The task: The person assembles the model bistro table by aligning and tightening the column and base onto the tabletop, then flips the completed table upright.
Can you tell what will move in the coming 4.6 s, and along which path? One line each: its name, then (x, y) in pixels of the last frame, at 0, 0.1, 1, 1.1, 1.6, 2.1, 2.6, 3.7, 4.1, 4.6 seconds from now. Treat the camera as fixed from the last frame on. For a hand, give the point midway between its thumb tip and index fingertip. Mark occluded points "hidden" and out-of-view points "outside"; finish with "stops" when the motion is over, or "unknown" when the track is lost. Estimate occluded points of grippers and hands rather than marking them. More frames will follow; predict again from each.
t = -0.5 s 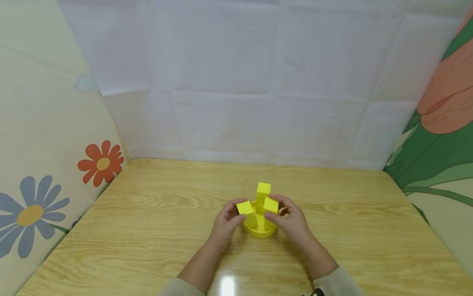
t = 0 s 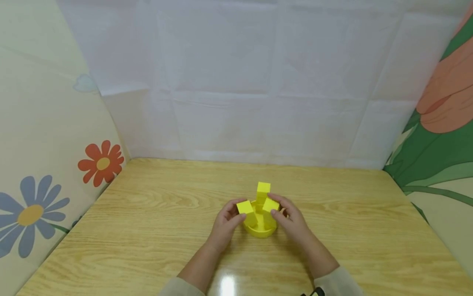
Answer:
right hand: (254, 201) (254, 201) (260, 200) (260, 201) (259, 201) (266, 205) (263, 207) (251, 210) (251, 207) (254, 204)

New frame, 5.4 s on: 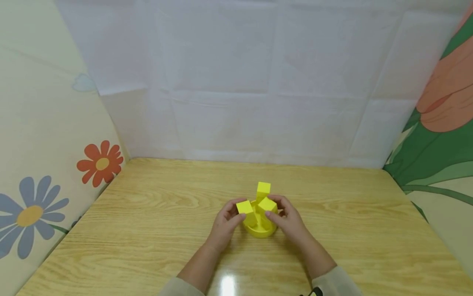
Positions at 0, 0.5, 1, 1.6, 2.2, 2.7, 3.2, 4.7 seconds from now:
yellow square table leg: (267, 210) (266, 210) (270, 210) (274, 211) (276, 214) (275, 216) (275, 216) (280, 215)
right hand: (251, 202) (251, 202) (256, 200) (260, 203) (267, 206) (260, 209) stops

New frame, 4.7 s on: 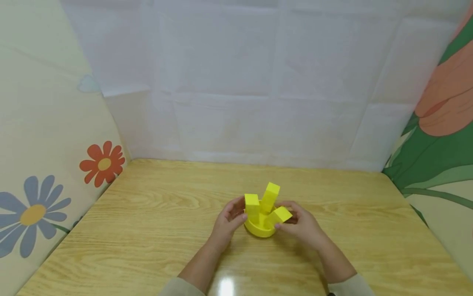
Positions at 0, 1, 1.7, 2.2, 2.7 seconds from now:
yellow round model tabletop with attached legs: (260, 221) (247, 205) (255, 208) (260, 203) (266, 205)
yellow square table leg: (279, 216) (271, 215) (261, 236) (252, 234) (256, 232)
left hand: (231, 204) (231, 202) (239, 205) (240, 201) (243, 201)
right hand: (260, 213) (260, 208) (256, 199) (259, 202) (262, 203)

